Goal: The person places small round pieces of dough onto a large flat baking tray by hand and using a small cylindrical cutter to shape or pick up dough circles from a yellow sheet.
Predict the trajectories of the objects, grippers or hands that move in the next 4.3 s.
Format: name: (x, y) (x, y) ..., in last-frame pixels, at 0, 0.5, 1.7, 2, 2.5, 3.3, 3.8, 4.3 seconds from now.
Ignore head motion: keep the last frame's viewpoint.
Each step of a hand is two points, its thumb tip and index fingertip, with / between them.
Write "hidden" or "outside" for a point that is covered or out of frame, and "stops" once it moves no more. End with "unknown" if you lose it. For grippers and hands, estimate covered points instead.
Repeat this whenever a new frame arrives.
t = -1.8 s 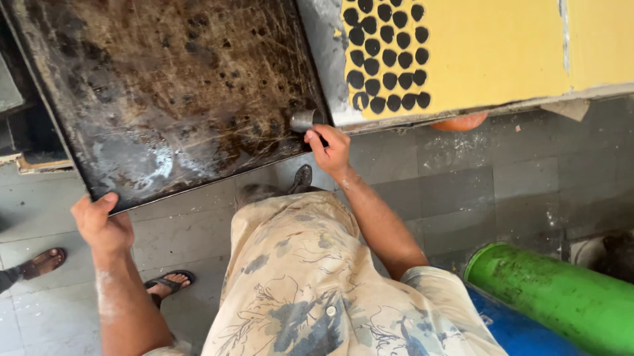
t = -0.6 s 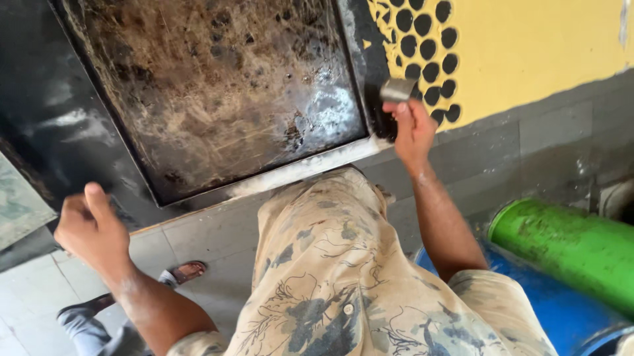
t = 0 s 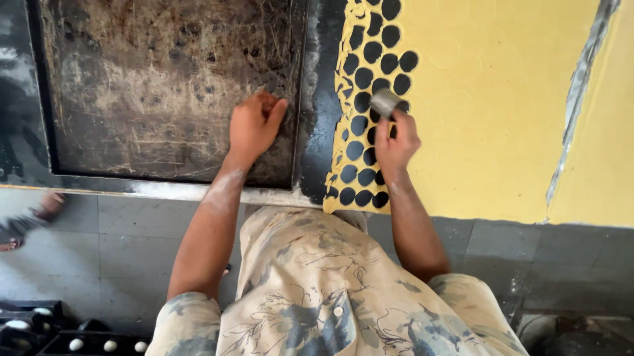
large dark baking tray: (170, 84) (191, 71) (212, 68) stops
cylindrical metal dough cutter: (386, 103) (397, 36) (363, 13) (354, 7) (345, 2) outside hidden hidden
left hand: (287, 101)/(276, 107) (316, 88)/(307, 97) (342, 36)/(331, 38) (338, 19)/outside (349, 18)/outside (307, 10)/outside (323, 4)/outside outside
right hand: (378, 118)/(386, 111) (392, 52)/(398, 47) outside (358, 27)/(370, 23) outside (340, 10)/(351, 10) unknown

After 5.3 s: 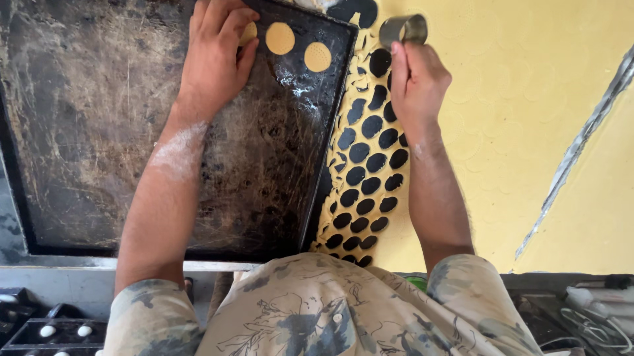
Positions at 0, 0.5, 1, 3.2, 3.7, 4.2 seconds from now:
cylindrical metal dough cutter: (403, 31) (383, 41) (383, 34) (265, 50) hidden hidden
round yellow dough piece: hidden hidden hidden (229, 70) (237, 71) (252, 71)
left hand: (249, 41)/(251, 21) (285, 90)/(284, 56) (309, 107)/(309, 81) (232, 87)/(217, 37) (236, 78)/(238, 54) (212, 53)/(195, 21)
right hand: (396, 45)/(396, 53) (386, 50)/(383, 62) (373, 50)/(378, 51) (265, 70)/(274, 64) unknown

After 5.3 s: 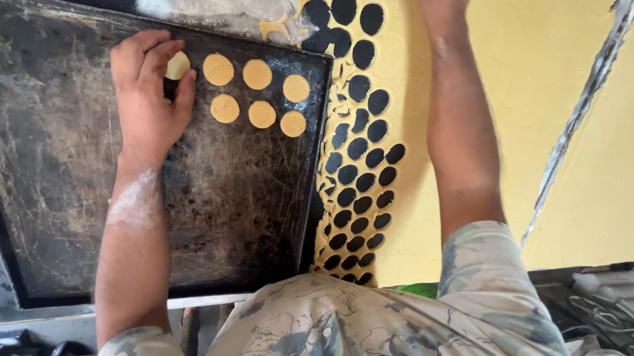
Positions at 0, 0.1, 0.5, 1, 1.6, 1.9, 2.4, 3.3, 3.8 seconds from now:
cylindrical metal dough cutter: hidden hidden outside (157, 41) (399, 80) (393, 76) (384, 85) (383, 74) (382, 69)
round yellow dough piece: (176, 65) (177, 64) (197, 65) stops
round yellow dough piece: hidden hidden hidden (111, 49) (142, 53) (158, 56) stops
round yellow dough piece: hidden hidden hidden hidden hidden hidden hidden (292, 155) (305, 151)
left hand: (184, 75)/(178, 51) (185, 75)/(179, 51) (145, 77)/(124, 49) (132, 73)/(102, 27) (172, 84)/(156, 55) (255, 133)/(246, 108) (260, 156)/(250, 136) (295, 168)/(296, 143) (263, 154)/(264, 132)

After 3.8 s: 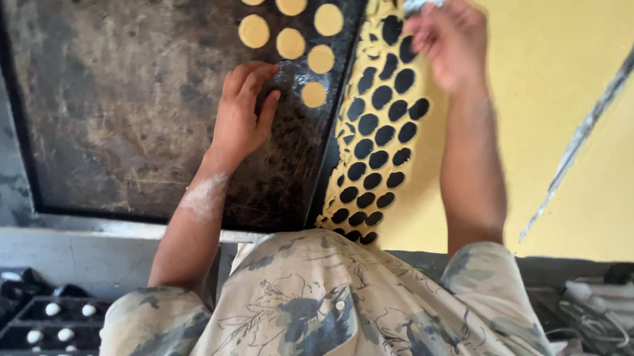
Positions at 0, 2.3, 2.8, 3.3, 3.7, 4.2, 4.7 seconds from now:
cylindrical metal dough cutter: (421, 5) hidden outside (382, 49) (477, 84) (457, 64) (439, 57)
round yellow dough piece: hidden (250, 70) (263, 72) stops
round yellow dough piece: hidden hidden hidden (220, 36) (234, 32) (239, 35) (239, 35)
left hand: (273, 95)/(275, 68) (260, 76)/(259, 57) (204, 60)/(212, 16) (227, 49)/(225, 24) (229, 45)/(232, 24) (257, 89)/(256, 65) (290, 122)/(282, 97)
right hand: (431, 8)/(425, 15) outside (349, 13)/(347, 7) (370, 69)/(374, 67) (459, 100)/(465, 99) (450, 77)/(451, 78) (453, 58)/(443, 63)

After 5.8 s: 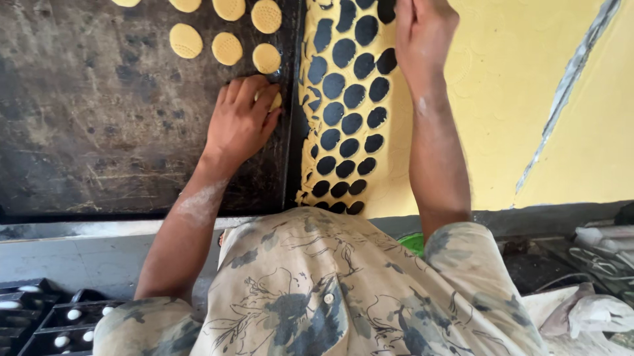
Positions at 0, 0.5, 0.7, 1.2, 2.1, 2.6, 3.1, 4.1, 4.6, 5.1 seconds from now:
cylindrical metal dough cutter: (358, 37) (365, 9) (247, 92) (243, 88) (236, 81) hidden hidden (359, 13) outside outside
round yellow dough piece: (273, 100) (291, 123) stops
round yellow dough piece: hidden hidden hidden (235, 86) (254, 111) stops
round yellow dough piece: hidden hidden hidden hidden (209, 87) (217, 85) (223, 101) stops
round yellow dough piece: hidden hidden hidden hidden hidden hidden hidden (179, 65) (186, 59) (163, 63)
left hand: (277, 111)/(277, 86) (241, 99)/(231, 68) (227, 107)/(221, 61) (250, 100)/(246, 72) (213, 107)/(203, 58) (227, 95)/(225, 72) (201, 85)/(187, 54) (190, 75)/(184, 49) (190, 67)/(190, 41) (147, 45)/(133, 18)
right hand: outside/(404, 5) (373, 34)/(370, 38) (271, 106)/(277, 101) outside (252, 98)/(260, 89) unknown

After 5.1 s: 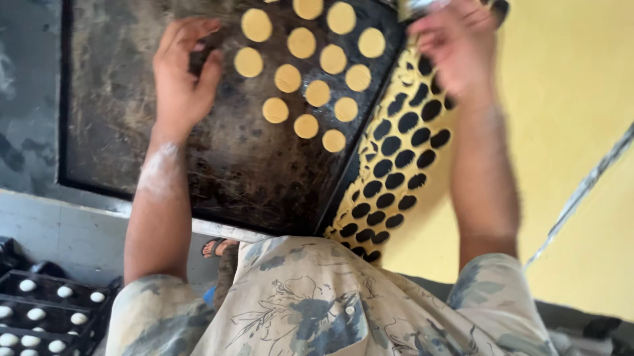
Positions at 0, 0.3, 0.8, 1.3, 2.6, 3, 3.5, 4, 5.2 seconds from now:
large dark baking tray: (218, 104) (218, 104) (218, 104) (218, 104) (218, 104) (218, 104) (218, 104) (218, 104) (167, 153)
cylindrical metal dough cutter: (424, 6) (192, 30) (393, 32) hidden (299, 35) (404, 109) (442, 157) (383, 196) (362, 217)
round yellow dough piece: hidden hidden (192, 33) (195, 16) (190, 9) (190, 9) hidden hidden hidden
round yellow dough piece: hidden hidden hidden hidden (162, 42) (180, 51) (162, 68) hidden hidden
left hand: (212, 54)/(209, 31) (175, 39)/(166, 8) (199, 45)/(195, 14) (208, 42)/(201, 12) (190, 59)/(162, 14) (195, 69)/(181, 35) (291, 204)/(286, 196) (268, 231)/(265, 219) (259, 220)/(257, 211)
right hand: (436, 15)/(434, 16) (219, 50)/(220, 40) (391, 52)/(399, 50) outside/(522, 5) (291, 58)/(296, 49) (394, 124)/(402, 118) (435, 169)/(431, 164) (379, 206)/(377, 201) (357, 223)/(362, 224)

